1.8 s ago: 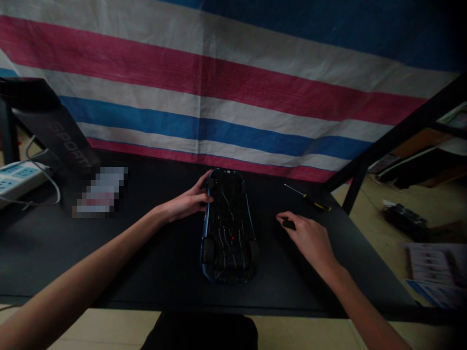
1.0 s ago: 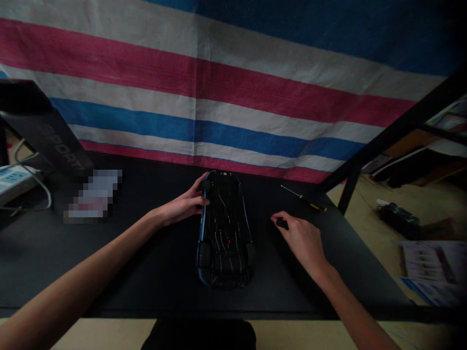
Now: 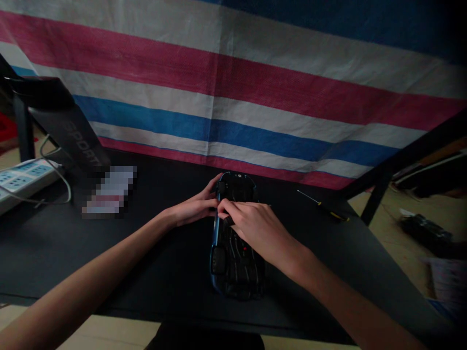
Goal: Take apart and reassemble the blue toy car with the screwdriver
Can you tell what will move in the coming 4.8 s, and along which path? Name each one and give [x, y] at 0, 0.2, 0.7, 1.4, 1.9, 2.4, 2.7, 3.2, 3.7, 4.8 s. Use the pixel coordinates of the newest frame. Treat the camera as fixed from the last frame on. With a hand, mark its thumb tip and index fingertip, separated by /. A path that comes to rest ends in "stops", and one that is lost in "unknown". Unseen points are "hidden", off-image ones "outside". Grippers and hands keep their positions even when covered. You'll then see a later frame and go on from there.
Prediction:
black-handled screwdriver: [229, 219] [231, 205] [241, 182] [225, 212] [226, 202] [222, 209] [223, 209] [242, 185] [227, 210] [250, 197]
right hand: [228, 218]/[222, 217] [226, 208]/[223, 205] [232, 186]/[230, 190] [220, 219]/[221, 219] [220, 211]/[219, 209] [216, 219]/[217, 216] [217, 219]/[214, 217] [234, 192]/[229, 190] [222, 217]/[222, 216] [231, 216]/[222, 221]

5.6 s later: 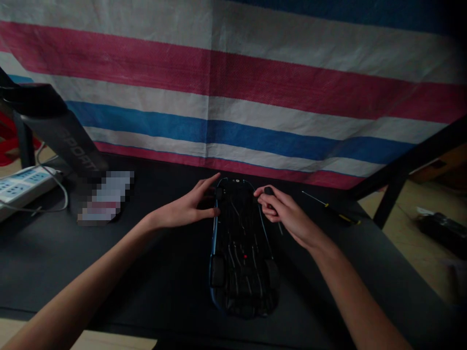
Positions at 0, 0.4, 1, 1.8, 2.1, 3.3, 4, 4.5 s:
black-handled screwdriver: [274, 207] [275, 210] [274, 213] [278, 213] [279, 212] [275, 193] [226, 200] [229, 199]
left hand: [220, 213]/[225, 179] [220, 226]/[220, 223] [218, 223]/[215, 222] [222, 219]/[220, 220] [222, 220]/[219, 222] [228, 205]/[226, 192] [227, 212]/[227, 204] [227, 211]/[228, 202]
right hand: [258, 195]/[254, 198] [260, 197]/[256, 200] [260, 199]/[257, 202] [263, 199]/[258, 202] [264, 198]/[260, 202] [278, 181]/[270, 192] [216, 205]/[215, 202] [220, 198]/[217, 195]

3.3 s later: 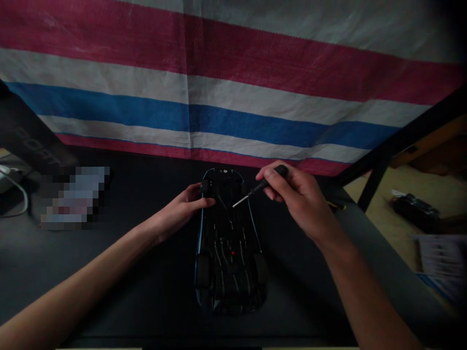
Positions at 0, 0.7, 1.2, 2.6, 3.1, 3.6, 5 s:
black-handled screwdriver: [261, 185] [207, 195] [211, 194] [207, 198] [206, 201] [206, 199] [240, 190]
left hand: [215, 199]/[213, 186] [213, 208]/[213, 199] stops
right hand: [264, 172]/[256, 184] [197, 201]/[196, 197] [202, 193]/[199, 190] [199, 199]/[184, 190] [194, 202]/[188, 199] [196, 202]/[194, 200] [245, 175]/[242, 170]

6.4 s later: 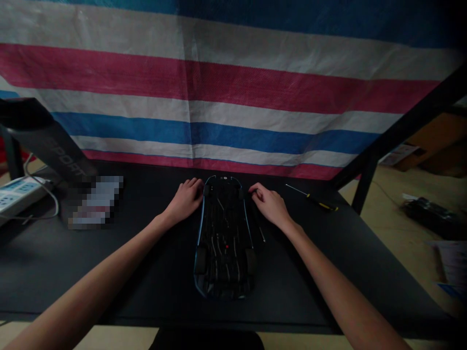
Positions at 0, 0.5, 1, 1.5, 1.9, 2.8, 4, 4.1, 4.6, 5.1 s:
right hand: [254, 195]/[249, 193] [254, 196]/[250, 194] [254, 197]/[249, 194] [254, 197]/[249, 194] [254, 197]/[249, 194] [254, 192]/[249, 193] [255, 194]/[251, 196] [256, 194]/[251, 197] [255, 193]/[251, 196] [251, 210]/[248, 203]

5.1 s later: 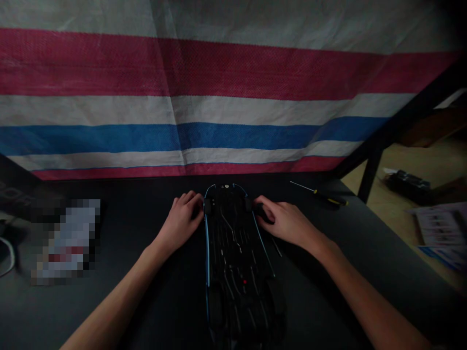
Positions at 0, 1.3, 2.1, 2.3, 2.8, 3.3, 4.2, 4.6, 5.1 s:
black-handled screwdriver: [269, 229] [288, 233] [289, 234] [289, 230] [292, 236] [295, 237] [291, 235] stops
left hand: [203, 210]/[204, 211] [202, 207]/[205, 207] [218, 218]/[214, 190] stops
right hand: [259, 218]/[254, 210] [275, 220]/[285, 209] [277, 218]/[273, 207] [285, 219]/[274, 200] [283, 216]/[274, 206] [280, 219]/[272, 205] [278, 222]/[271, 216] [280, 220]/[273, 209] [277, 221]/[274, 200]

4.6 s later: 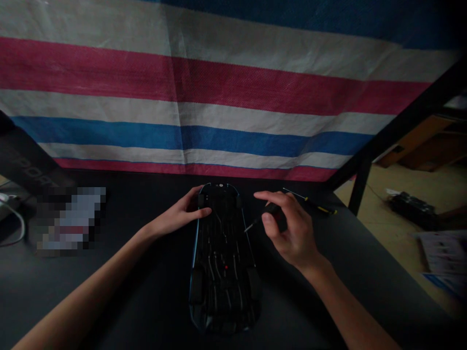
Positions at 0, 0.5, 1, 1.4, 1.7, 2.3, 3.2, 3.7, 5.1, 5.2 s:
right hand: [262, 213]/[256, 201] [260, 214]/[258, 193] [265, 211]/[256, 194] [265, 209]/[256, 196] [266, 213]/[255, 199] [265, 213]/[257, 202] [271, 215]/[257, 204] [270, 210]/[260, 201] [258, 214]/[258, 209] [258, 218]/[255, 209]

